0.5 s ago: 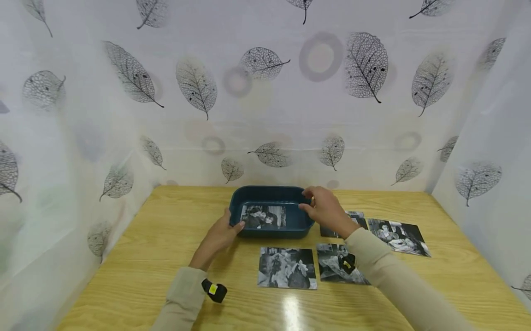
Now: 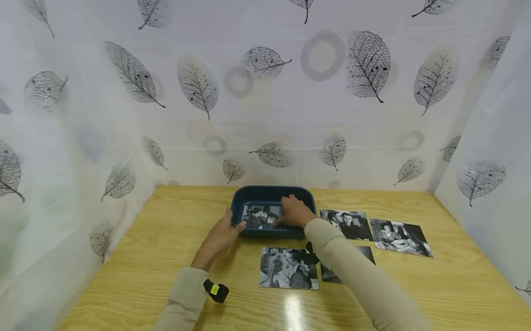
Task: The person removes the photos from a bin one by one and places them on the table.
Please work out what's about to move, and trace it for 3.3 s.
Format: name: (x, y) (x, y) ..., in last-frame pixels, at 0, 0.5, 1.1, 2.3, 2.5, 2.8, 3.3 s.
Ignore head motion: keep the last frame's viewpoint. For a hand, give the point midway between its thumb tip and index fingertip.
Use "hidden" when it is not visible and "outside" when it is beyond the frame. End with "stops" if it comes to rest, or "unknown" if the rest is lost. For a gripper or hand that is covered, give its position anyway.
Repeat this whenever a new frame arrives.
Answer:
black-and-white photo: (264, 217) (263, 215) (266, 214) (326, 212) (349, 220) (393, 249) (418, 270)
right hand: (277, 214) (276, 215) (280, 203) (345, 199) (369, 208) (410, 236) (432, 257)

